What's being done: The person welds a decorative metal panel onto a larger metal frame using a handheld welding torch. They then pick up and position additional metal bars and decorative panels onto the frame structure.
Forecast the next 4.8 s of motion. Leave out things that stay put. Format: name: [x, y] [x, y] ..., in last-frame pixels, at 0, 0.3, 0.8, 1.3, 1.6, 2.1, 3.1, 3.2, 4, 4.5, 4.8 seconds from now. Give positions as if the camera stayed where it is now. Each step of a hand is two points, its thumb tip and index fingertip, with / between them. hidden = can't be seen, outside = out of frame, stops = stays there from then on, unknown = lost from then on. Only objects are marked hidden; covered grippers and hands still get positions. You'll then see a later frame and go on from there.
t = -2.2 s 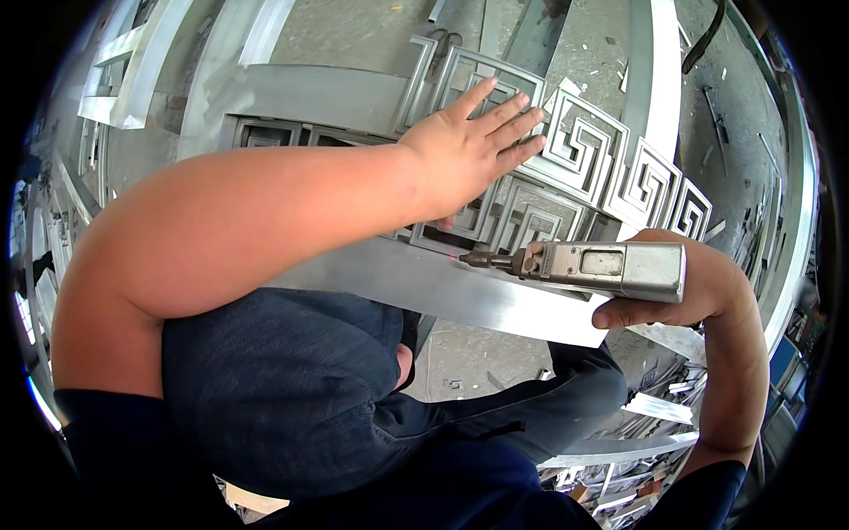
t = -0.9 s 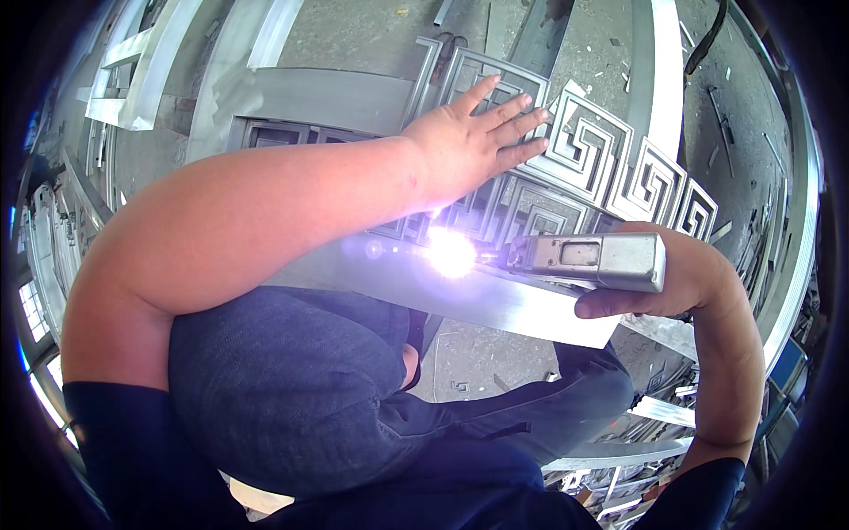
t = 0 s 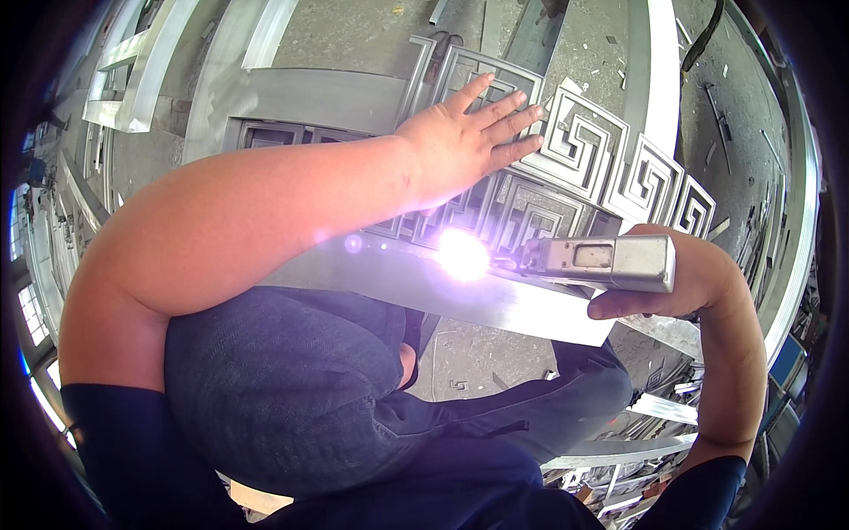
handheld welding torch: [597, 260] [614, 254] [583, 263] [581, 262] [590, 266] [600, 271] [583, 276] [582, 276] [590, 284] [595, 284] [607, 273]
left hand: [451, 189]/[537, 139] [435, 203]/[536, 141] [435, 204]/[537, 141] [466, 161]/[539, 140] [471, 158]/[541, 138] [457, 178]/[538, 139] [441, 199]/[539, 141] [444, 194]/[540, 140] [479, 92]/[494, 48] [479, 98]/[487, 46] [476, 96]/[484, 46]
right hand: [595, 319]/[595, 288] [603, 314]/[599, 278] [579, 318]/[586, 290] [576, 317]/[582, 287] [584, 319]/[593, 294] [593, 323]/[600, 296] [579, 327]/[594, 305] [578, 327]/[593, 304] [586, 334]/[598, 307] [594, 337]/[604, 308] [604, 329]/[612, 305]

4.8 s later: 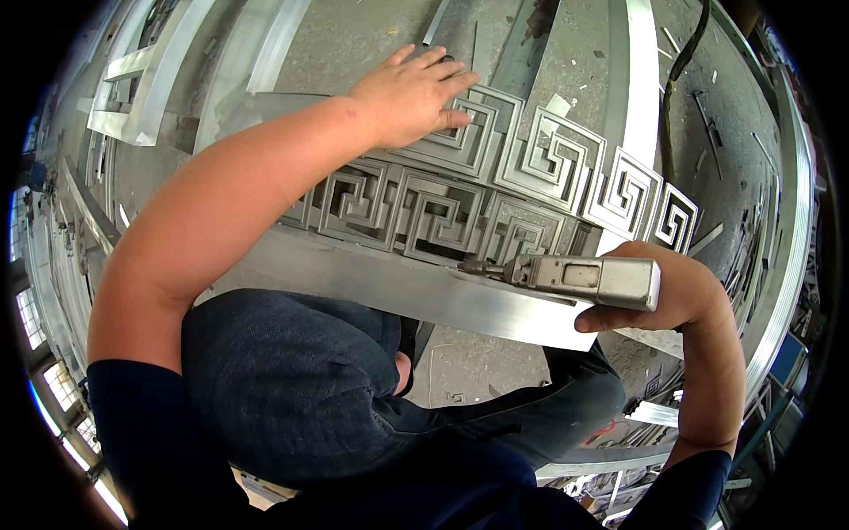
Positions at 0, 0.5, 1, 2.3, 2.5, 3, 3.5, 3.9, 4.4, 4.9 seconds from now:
handheld welding torch: [584, 278] [558, 269] [558, 273] [594, 275] [614, 292] [683, 515] [559, 485] [522, 458] outside hidden
green-sleeved welding cable: [688, 50] [688, 50] [688, 50] [688, 50] [688, 50] [688, 50] [688, 50] [688, 50] [688, 50] [635, 316]
left hand: [462, 118]/[470, 71] [278, 18]/[258, 36] [249, 23]/[238, 42] [254, 25]/[242, 42] [259, 22]/[249, 38] outside/[301, 2] [378, 29]/[321, 75] unknown
right hand: [581, 329]/[590, 308] [557, 322]/[562, 297] [556, 324]/[557, 298] [589, 328]/[593, 305] [602, 344]/[616, 318] outside/[684, 520] [531, 491]/[550, 486] [507, 467]/[528, 459] outside [644, 372]/[627, 360]

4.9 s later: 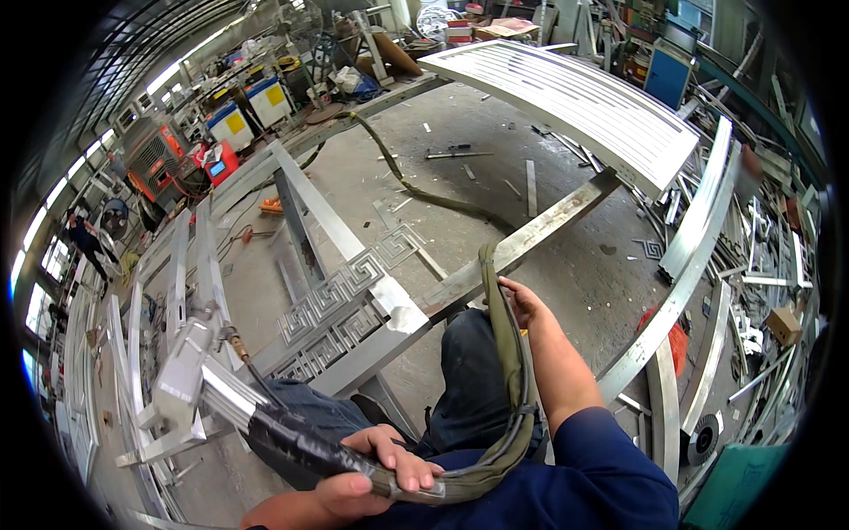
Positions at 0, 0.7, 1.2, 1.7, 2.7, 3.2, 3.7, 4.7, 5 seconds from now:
handheld welding torch: [199, 375] [412, 317] [503, 320] [460, 326] [464, 404] [451, 412] [433, 408] [404, 314] [399, 316]
green-sleeved welding cable: [491, 276] [557, 246] [486, 262] stops
left hand: [365, 483]/[391, 462] [487, 449]/[511, 447] [579, 413]/[586, 426] [464, 440]/[464, 429] [333, 305]/[329, 303] [249, 358]/[248, 352] [346, 379]/[336, 355] [397, 335]/[382, 311] [396, 337]/[382, 315]
right hand: [500, 278]/[492, 291] [661, 453]/[663, 453] [537, 300]/[514, 308] [480, 329]/[468, 348] [487, 421]/[455, 421] [471, 430]/[440, 427] [450, 428]/[428, 425] [416, 328]/[389, 325] [411, 327]/[382, 326]

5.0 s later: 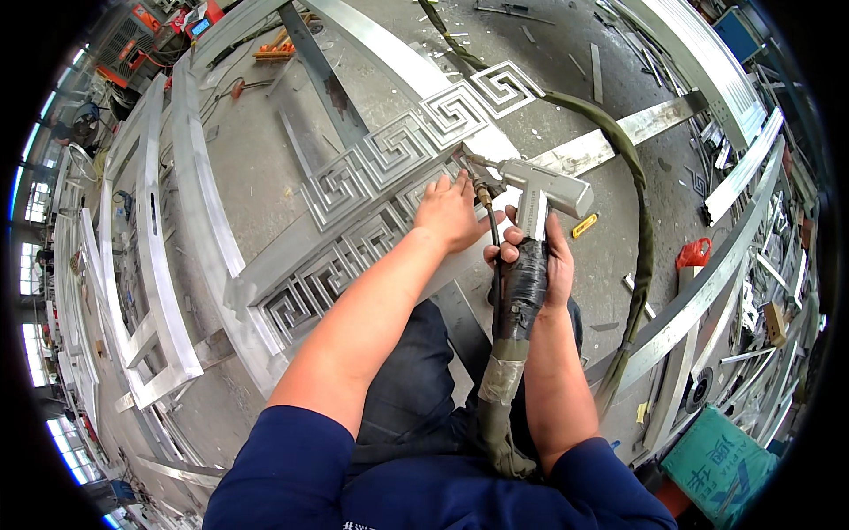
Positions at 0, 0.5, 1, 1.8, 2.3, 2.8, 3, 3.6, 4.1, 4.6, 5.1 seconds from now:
handheld welding torch: [539, 196] [518, 187] [511, 182] stops
left hand: [493, 219]/[464, 183] [461, 228]/[468, 195] [461, 226]/[463, 192] [455, 231]/[462, 201] [458, 229]/[463, 195] [455, 229]/[464, 201] stops
right hand: [555, 216]/[508, 207] [533, 205]/[495, 201] [525, 199]/[491, 199] stops

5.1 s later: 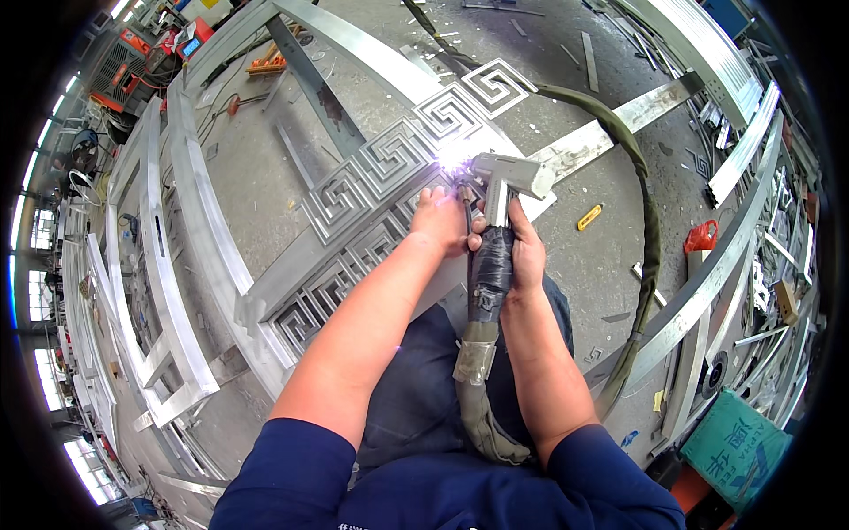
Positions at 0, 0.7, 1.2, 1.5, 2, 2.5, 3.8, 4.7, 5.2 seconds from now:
left hand: [456, 237]/[463, 208] [456, 234]/[464, 202] [456, 234]/[464, 205] [465, 238]/[461, 206] [461, 235]/[466, 204] [290, 217]/[276, 215] [286, 228]/[284, 248] stops

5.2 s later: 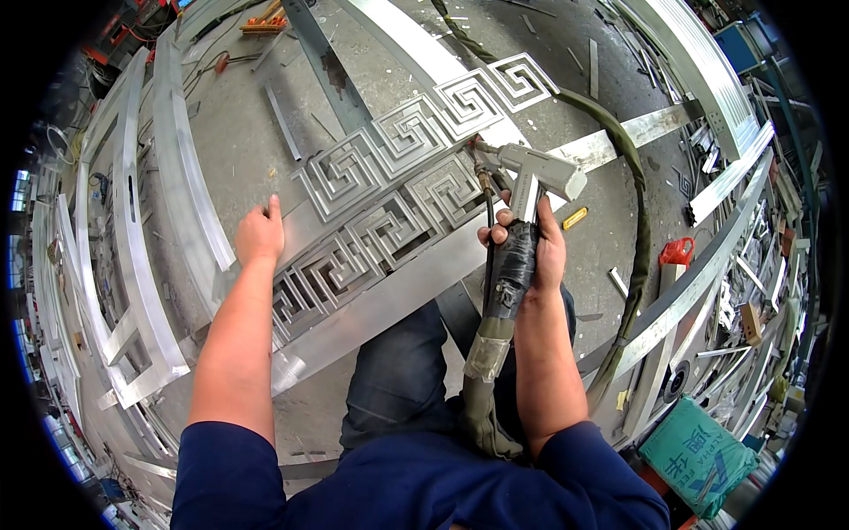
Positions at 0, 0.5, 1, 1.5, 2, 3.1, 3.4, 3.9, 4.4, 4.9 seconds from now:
handheld welding torch: [532, 178] [531, 180] [527, 184] [623, 257] [613, 301] [623, 282] [618, 279] [607, 275] [597, 283] [587, 284]
left hand: [274, 197]/[269, 218] [275, 197]/[269, 218] [274, 196]/[269, 217] [275, 196]/[269, 218] [274, 200]/[268, 223] [278, 200]/[272, 224] [284, 196]/[276, 218] [280, 194]/[273, 214] [245, 336]/[233, 330] [286, 379]/[270, 373]
right hand: [548, 199]/[510, 195] [547, 200]/[509, 196] [544, 204]/[506, 201] [636, 287]/[596, 274] [620, 331]/[591, 311] [628, 313]/[603, 298] [624, 309]/[598, 295] [614, 308]/[588, 292] [601, 311]/[577, 300] [589, 304]/[570, 310]

